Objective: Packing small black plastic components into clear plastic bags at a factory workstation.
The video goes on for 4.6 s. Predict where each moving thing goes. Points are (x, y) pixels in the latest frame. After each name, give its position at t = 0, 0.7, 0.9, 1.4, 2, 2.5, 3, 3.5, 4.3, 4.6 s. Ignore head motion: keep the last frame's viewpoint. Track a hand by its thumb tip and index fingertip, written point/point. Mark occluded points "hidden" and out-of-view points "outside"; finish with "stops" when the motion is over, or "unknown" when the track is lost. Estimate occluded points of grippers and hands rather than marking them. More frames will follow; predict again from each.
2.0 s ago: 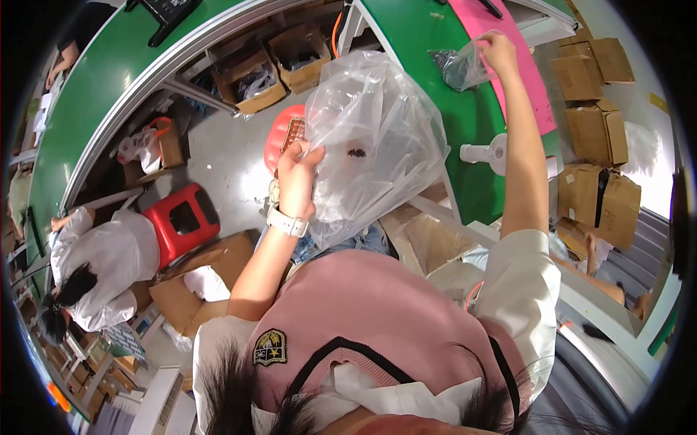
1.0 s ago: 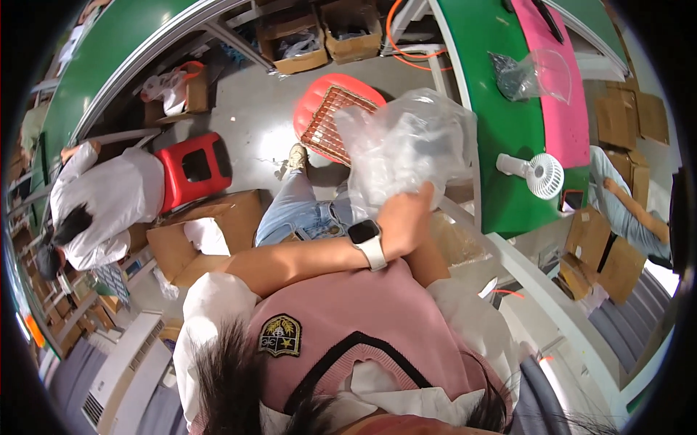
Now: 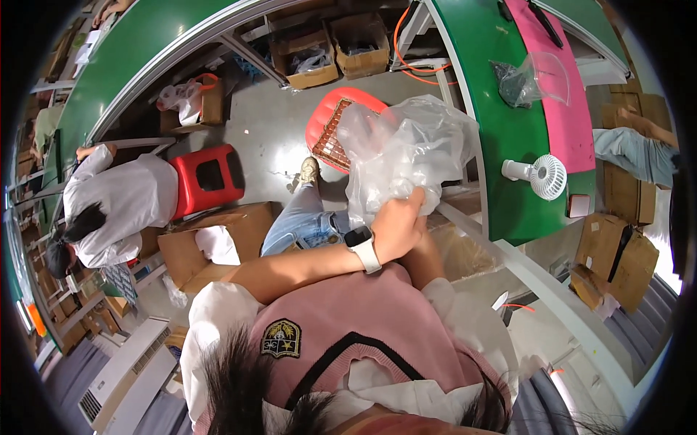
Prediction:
large clear plastic bag: (405, 154) (393, 131) (410, 134) (394, 126) (388, 153) (379, 164) (388, 170) (378, 151) (354, 219) (403, 275)
left hand: (420, 218)/(421, 203) (348, 124)/(346, 125) (355, 127)/(352, 128) (347, 131)/(343, 131) (385, 177)/(381, 177) (390, 187)/(388, 188) (379, 184)/(373, 184) (314, 161)/(312, 164) (350, 200)/(359, 196) (358, 201)/(364, 195)
right hand: (384, 185)/(377, 185) (518, 86)/(520, 96) (565, 60)/(555, 60) (446, 130)/(435, 131) (357, 154)/(354, 139) (355, 183)/(351, 172) (364, 199)/(361, 193) (574, 95)/(579, 94) (344, 236)/(348, 213) (402, 287)/(412, 282)

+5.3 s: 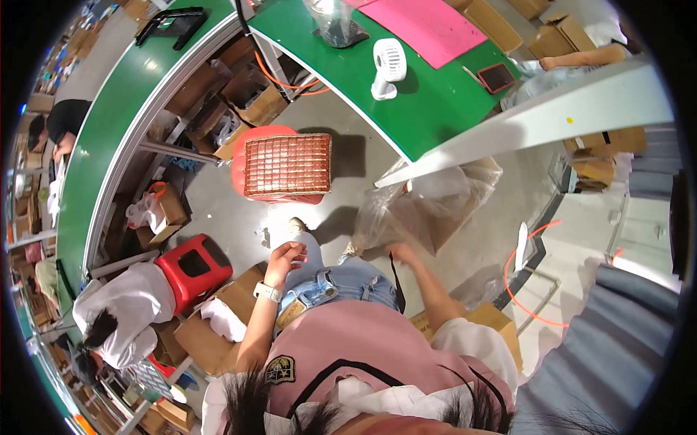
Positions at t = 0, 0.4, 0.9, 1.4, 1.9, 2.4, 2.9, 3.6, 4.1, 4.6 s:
small clear bag of black components: (335, 22) (335, 22) (347, 13) (268, 32) (300, 201) (355, 270) (309, 370) (250, 427) outside outside
left hand: (301, 245)/(306, 246) (321, 91)/(294, 70) (341, 10)/(348, 14) (265, 19)/(271, 21) (284, 174)/(291, 167) (324, 270)/(338, 270) (311, 369)/(310, 360) (255, 424)/(245, 422) outside/(233, 430) outside
right hand: (392, 253)/(391, 254) (394, 249)/(390, 249) (356, 297)/(356, 297) (350, 234)/(353, 229) (382, 239)/(382, 233) (364, 301)/(343, 274) (329, 363)/(310, 368) (262, 420)/(265, 420) outside outside

